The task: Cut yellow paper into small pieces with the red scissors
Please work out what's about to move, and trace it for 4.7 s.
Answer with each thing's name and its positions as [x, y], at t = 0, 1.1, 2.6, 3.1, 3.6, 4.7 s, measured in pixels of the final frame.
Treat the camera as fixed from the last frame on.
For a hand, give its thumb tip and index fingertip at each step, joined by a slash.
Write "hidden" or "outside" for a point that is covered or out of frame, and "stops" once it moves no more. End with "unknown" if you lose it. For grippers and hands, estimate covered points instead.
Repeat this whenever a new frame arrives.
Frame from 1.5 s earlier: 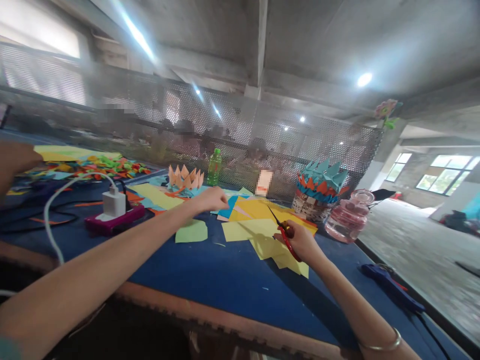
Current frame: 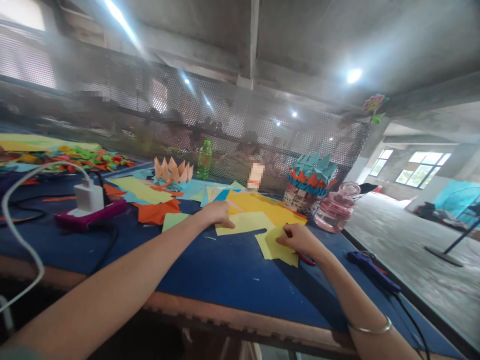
yellow paper strip: hidden [241, 211] [246, 214] [265, 208] [270, 204] [253, 216]
small yellow paper square: [279, 243] [280, 229] [283, 215] [278, 208] [285, 204] [257, 218]
right hand: [279, 239]/[291, 240] [286, 225]/[293, 235] [285, 217]/[285, 215] [286, 218]/[281, 218] [294, 210]/[294, 208] [265, 215]/[266, 217]

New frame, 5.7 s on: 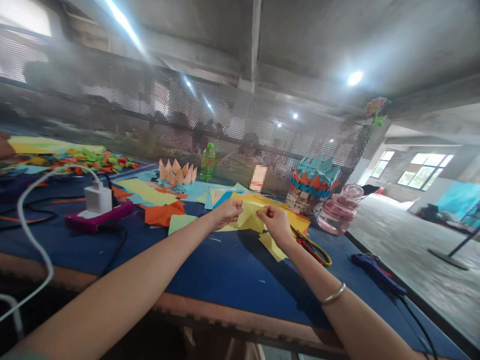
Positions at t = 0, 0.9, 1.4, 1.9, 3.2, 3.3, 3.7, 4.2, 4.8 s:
yellow paper strip: [252, 215] [253, 215] [253, 214] [253, 209] [267, 198] [269, 198] [271, 198] [277, 199] [277, 201]
small yellow paper square: [251, 216] [252, 216] [251, 215] [249, 210] [250, 199] [250, 199] [253, 200] [252, 203] [254, 205]
right hand: [259, 211]/[260, 214] [259, 211]/[259, 213] [258, 210]/[258, 213] [261, 205]/[264, 211] [262, 206]/[264, 209] [264, 206]/[264, 209] [264, 207]/[265, 208] [268, 204]/[268, 205] [268, 205]/[267, 209]

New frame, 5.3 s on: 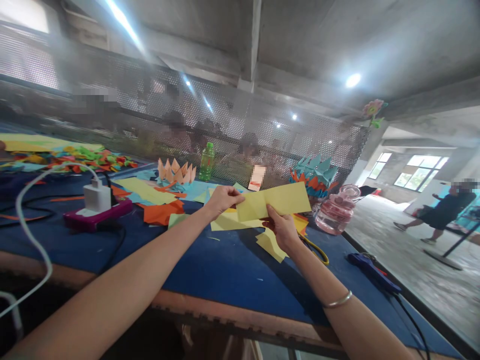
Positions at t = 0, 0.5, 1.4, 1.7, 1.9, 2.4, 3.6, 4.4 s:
left hand: [244, 198]/[241, 199] [244, 199]/[242, 200] [245, 199]/[242, 199] [244, 199]/[242, 200] [243, 200]/[241, 200] [242, 199]/[240, 200] [244, 198]/[244, 193] [254, 194]/[256, 198]

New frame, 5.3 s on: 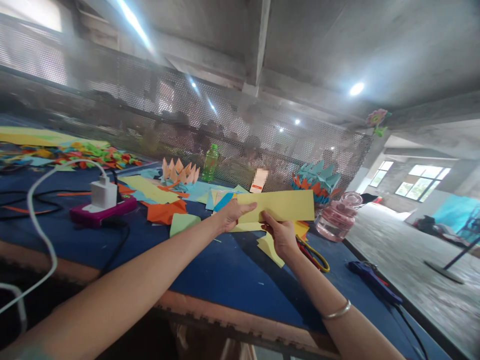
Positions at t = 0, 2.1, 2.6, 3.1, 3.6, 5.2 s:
red scissors: [313, 255] [264, 228] [264, 222] [264, 223] [265, 223] [268, 227]
yellow paper strip: [276, 206] [253, 179] [258, 187] [261, 188] [261, 189] [258, 196]
small yellow paper square: [251, 208] [235, 187] [240, 192] [242, 194] [242, 195] [247, 198]
left hand: [262, 204]/[262, 203] [240, 184]/[238, 184] [248, 188]/[245, 190] [249, 190]/[246, 190] [250, 191]/[247, 192] [255, 194]/[252, 196]
right hand: [263, 213]/[264, 213] [255, 221]/[258, 229] [256, 212]/[260, 222] [256, 212]/[261, 226] [258, 213]/[261, 222] [259, 215]/[264, 231]

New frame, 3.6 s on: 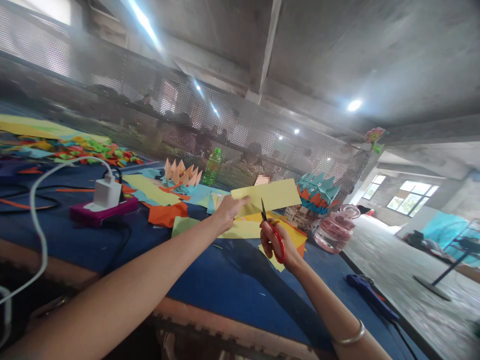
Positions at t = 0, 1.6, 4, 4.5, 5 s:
red scissors: [270, 232] [273, 236] [277, 239] stops
yellow paper strip: [266, 197] [263, 203] [260, 213] [262, 213] [267, 214]
small yellow paper square: [247, 201] [251, 204] [257, 213] stops
left hand: [255, 198]/[251, 198] [260, 202]/[256, 203] [266, 212]/[269, 210] [266, 213]/[269, 210] [270, 211]/[270, 211]
right hand: [263, 221]/[264, 230] [264, 223]/[267, 239] [270, 223]/[269, 249] unknown

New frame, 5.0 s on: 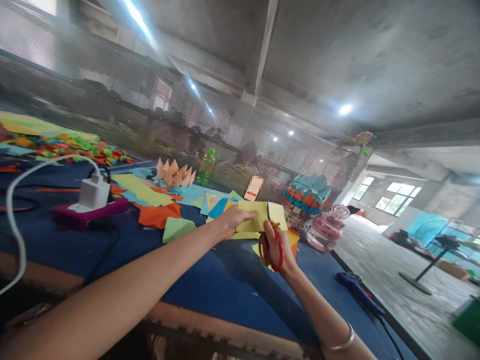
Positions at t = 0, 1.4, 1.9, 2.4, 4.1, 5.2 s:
red scissors: [271, 240] hidden hidden [303, 232] [298, 259] [298, 259]
yellow paper strip: [261, 215] [255, 219] [254, 219] [247, 213] hidden [239, 210]
small yellow paper square: [252, 215] [253, 219] [253, 219] [246, 213] hidden [239, 210]
left hand: [264, 212]/[264, 212] [265, 217]/[265, 214] [265, 217]/[264, 214] [256, 211]/[254, 209] unknown

